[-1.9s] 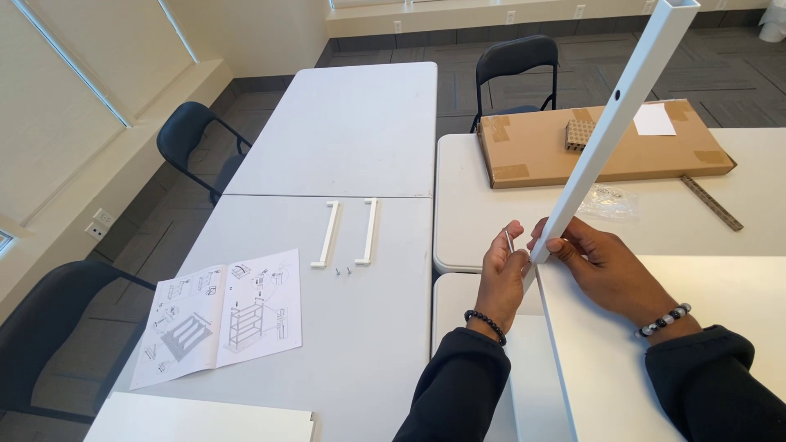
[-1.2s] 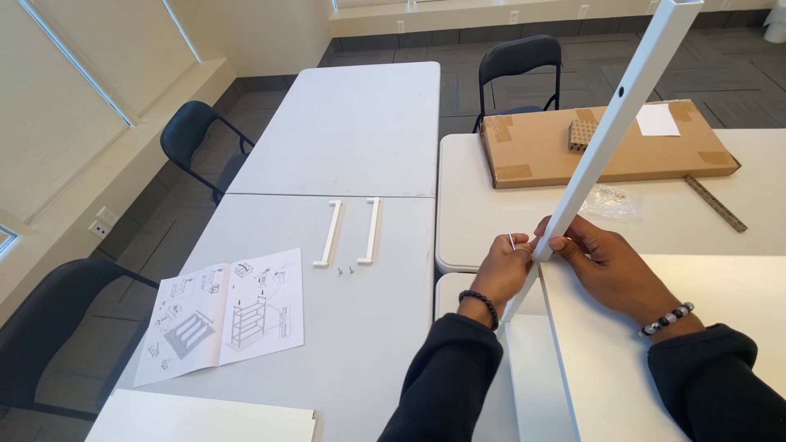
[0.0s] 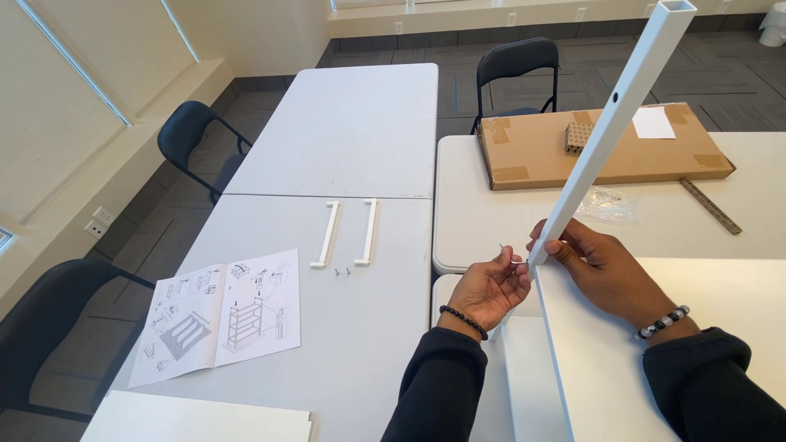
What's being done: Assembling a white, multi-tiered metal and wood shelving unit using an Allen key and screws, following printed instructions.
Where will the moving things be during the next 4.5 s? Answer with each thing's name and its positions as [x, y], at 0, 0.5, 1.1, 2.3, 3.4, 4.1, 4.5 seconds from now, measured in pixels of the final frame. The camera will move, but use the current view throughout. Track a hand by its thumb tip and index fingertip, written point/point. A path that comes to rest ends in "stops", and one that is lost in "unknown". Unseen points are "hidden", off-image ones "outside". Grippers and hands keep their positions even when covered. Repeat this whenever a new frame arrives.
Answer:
small silver Allen key: [513, 260] [491, 265] [488, 287] outside outside [333, 419] [338, 419]
white shelf panel with notched corners: [200, 421] [200, 421] [200, 421] [200, 421] [200, 421] [200, 421] outside
left hand: [511, 250]/[514, 255] [494, 252]/[499, 254] [485, 278]/[491, 290] outside outside outside [143, 431]/[117, 427]
right hand: [551, 241]/[534, 238] [550, 240]/[534, 238] [549, 250]/[573, 249] outside outside outside/[340, 441] outside

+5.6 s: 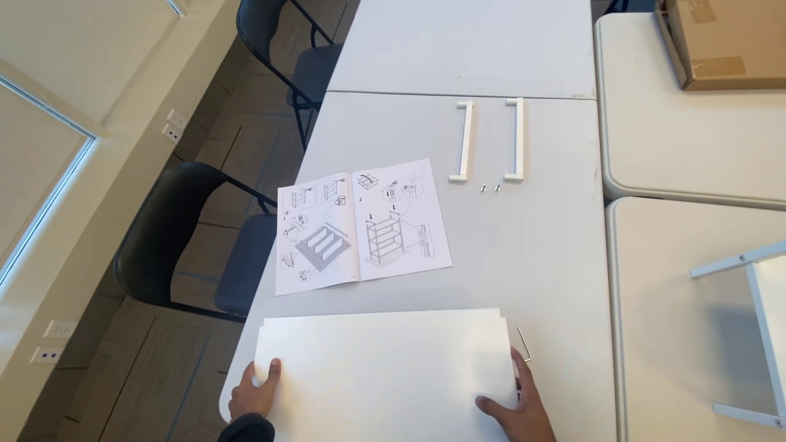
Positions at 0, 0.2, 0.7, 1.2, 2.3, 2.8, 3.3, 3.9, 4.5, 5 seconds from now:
white shelf panel with notched corners: [387, 381] [396, 370] [479, 371] hidden hidden hidden hidden hidden hidden hidden
left hand: [275, 358]/[249, 365] [274, 362]/[251, 366] [298, 345]/[294, 350] outside/[265, 431] unknown
right hand: [479, 398]/[511, 348] [503, 397]/[532, 329] outside/[683, 342] unknown

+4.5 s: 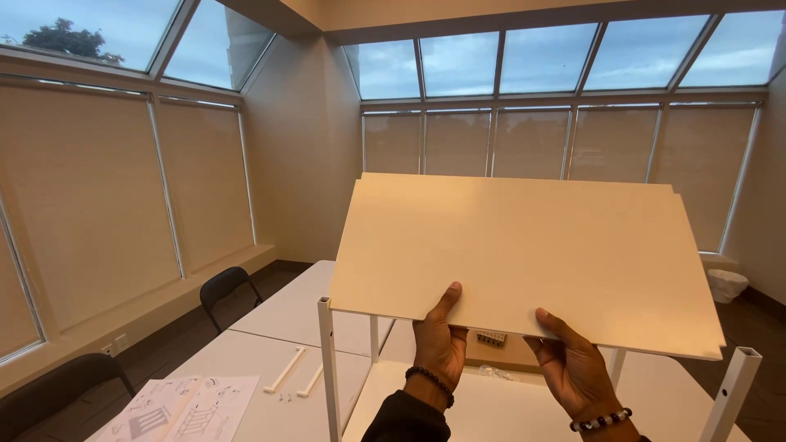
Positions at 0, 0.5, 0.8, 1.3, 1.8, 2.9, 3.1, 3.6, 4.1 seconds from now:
white shelf panel with notched corners: [518, 254] [508, 265] [507, 266] [508, 281] [513, 288] [508, 333] [505, 332] [500, 348] [499, 353]
left hand: [458, 286]/[439, 277] [461, 295]/[439, 287] [460, 295]/[442, 288] [462, 306]/[437, 291] [458, 315]/[438, 307] [459, 362]/[432, 351] [458, 359]/[431, 347] [457, 369]/[442, 364] [456, 369]/[436, 361]
right hand: [541, 314]/[546, 310] [543, 324]/[553, 317] [544, 322]/[551, 318] [539, 338]/[558, 307] [537, 339]/[560, 309] [530, 383]/[549, 365] [530, 381]/[553, 362] [532, 389]/[552, 371] [533, 391]/[545, 375]

